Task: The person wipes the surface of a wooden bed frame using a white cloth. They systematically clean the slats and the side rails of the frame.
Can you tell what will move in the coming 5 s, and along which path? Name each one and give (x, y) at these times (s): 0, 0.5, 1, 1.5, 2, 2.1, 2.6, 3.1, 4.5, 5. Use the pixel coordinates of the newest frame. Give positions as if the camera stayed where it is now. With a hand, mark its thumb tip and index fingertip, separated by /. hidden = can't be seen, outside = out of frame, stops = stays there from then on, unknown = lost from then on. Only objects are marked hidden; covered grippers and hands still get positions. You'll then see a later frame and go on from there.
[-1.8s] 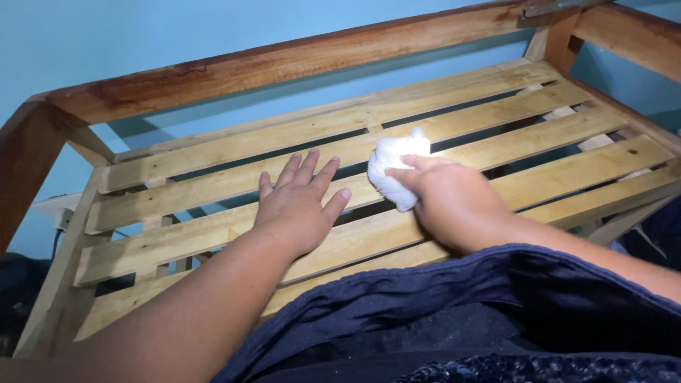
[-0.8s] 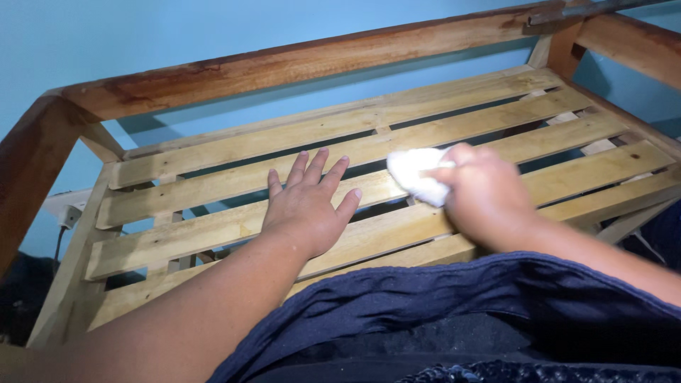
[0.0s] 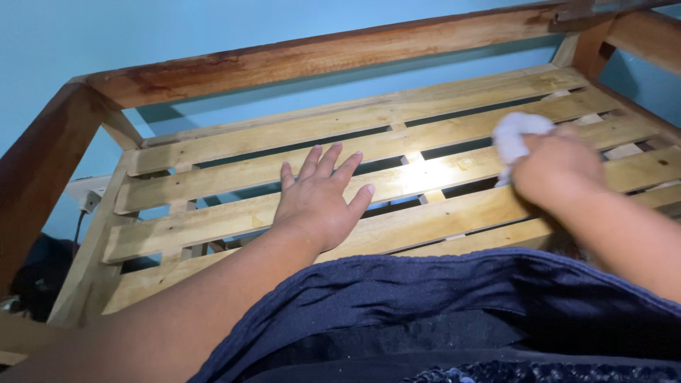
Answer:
white cloth: (518, 138) (454, 149) (407, 163) (541, 120) (498, 131) (547, 122) (420, 153) (401, 150) (339, 123) (503, 88)
right hand: (523, 156)/(523, 136) (435, 153)/(465, 77) (419, 190)/(397, 156) (538, 141)/(545, 117) (524, 153)/(506, 129) (560, 143)/(551, 116) (456, 176)/(430, 155) (422, 186)/(398, 167) (345, 141)/(344, 129) (510, 99)/(510, 88)

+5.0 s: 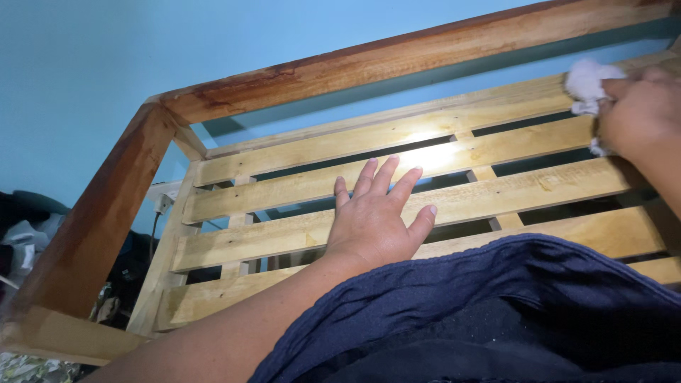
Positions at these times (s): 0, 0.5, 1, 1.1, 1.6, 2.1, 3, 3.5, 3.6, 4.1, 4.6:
white cloth: (589, 89) (504, 135) (459, 168) (489, 168) (506, 177) (632, 168) outside outside outside outside outside
left hand: (431, 211)/(416, 170) (432, 211)/(415, 170) (432, 208)/(415, 168) (430, 209)/(414, 168) (433, 207)/(417, 165) (430, 205)/(414, 165) (440, 202)/(415, 163) (482, 200)/(432, 163) (487, 198)/(434, 162) stops
right hand: (599, 103)/(599, 90) (524, 162)/(515, 138) (488, 193)/(481, 173) (513, 189)/(504, 168) (521, 198)/(525, 175) (651, 175)/(659, 151) outside outside outside outside outside

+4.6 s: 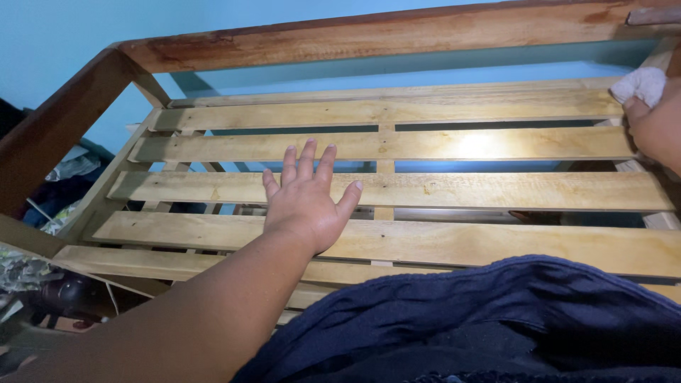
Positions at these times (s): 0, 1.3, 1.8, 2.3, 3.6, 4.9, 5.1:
white cloth: (641, 88) (421, 197) (523, 198) (331, 211) (150, 228) (379, 287) (454, 286)
left hand: (358, 185)/(328, 145) (353, 185)/(325, 145) (339, 184)/(312, 144) (210, 229)/(204, 183) (100, 240)/(110, 212) (247, 269)/(244, 226) (286, 274)/(274, 224)
right hand: (628, 102)/(643, 106) (453, 229)/(429, 206) (541, 234)/(546, 192) (342, 241)/(334, 216) (174, 269)/(170, 239) (392, 351)/(369, 291) (474, 348)/(452, 287)

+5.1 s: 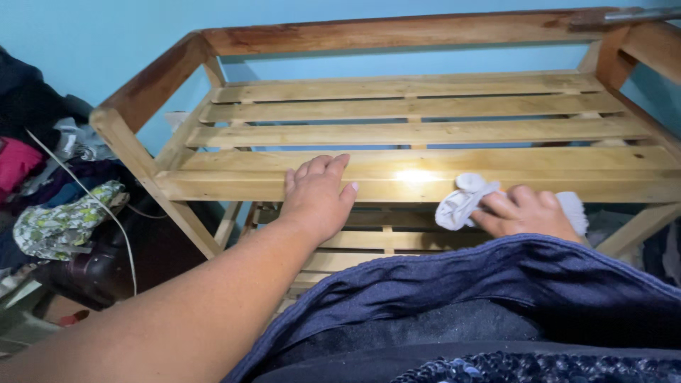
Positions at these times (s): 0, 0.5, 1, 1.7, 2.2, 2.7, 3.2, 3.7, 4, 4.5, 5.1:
white cloth: (473, 203) (644, 209) (621, 231) (542, 164) (491, 178) (524, 152) (477, 167) (527, 122) (505, 160) (497, 149) (363, 116)
left hand: (354, 188)/(341, 155) (398, 194)/(357, 159) (419, 185)/(361, 160) (418, 181)/(362, 159) (419, 185)/(361, 159) (418, 182)/(361, 158) (420, 184)/(362, 159) (419, 181)/(362, 157) (420, 181)/(363, 159) (401, 184)/(355, 159) (318, 147)/(292, 117)
right hand: (489, 245)/(471, 205) (672, 260)/(656, 232) (630, 242)/(620, 226) (543, 170)/(545, 147) (509, 199)/(498, 179) (529, 144)/(524, 143) (501, 186)/(484, 176) (567, 86)/(542, 79) (502, 134)/(532, 70) (471, 151)/(469, 124) (345, 138)/(338, 127)

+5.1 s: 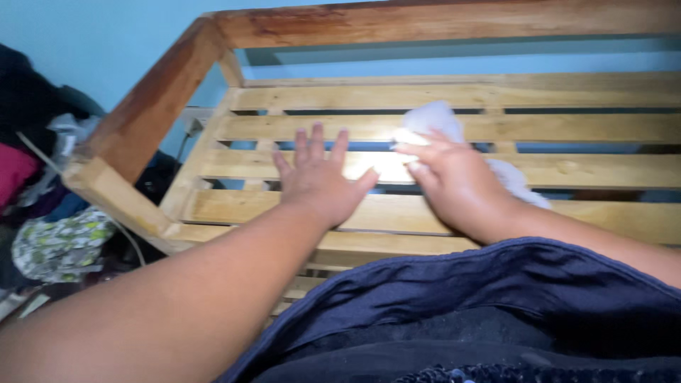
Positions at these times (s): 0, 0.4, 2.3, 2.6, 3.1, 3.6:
white cloth: (442, 138) (450, 139) (627, 99) (447, 116) (415, 141) (577, 118)
right hand: (415, 166)/(404, 149) (464, 155)/(461, 131) (588, 117)/(594, 94) (445, 147)/(435, 131) (429, 166)/(420, 154) (572, 138)/(576, 122)

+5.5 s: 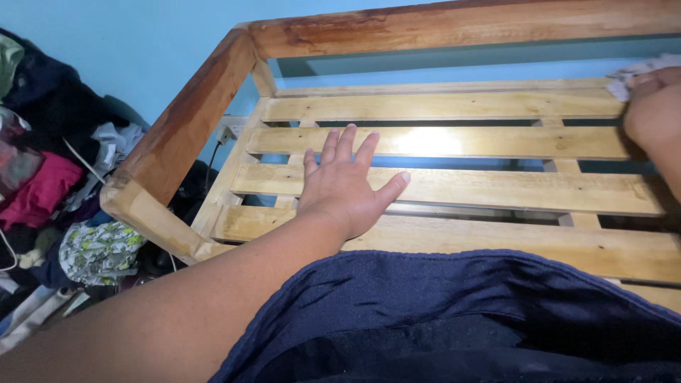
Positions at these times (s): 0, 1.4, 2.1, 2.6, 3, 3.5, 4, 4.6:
white cloth: hidden (289, 84) (481, 82) (509, 116) (540, 152) outside outside outside
left hand: (405, 179)/(371, 132) (407, 178)/(372, 130) (402, 181)/(372, 133) (402, 174)/(368, 131) (398, 174)/(365, 131) (452, 161)/(409, 131) (573, 152)/(516, 113) (570, 156)/(515, 116)

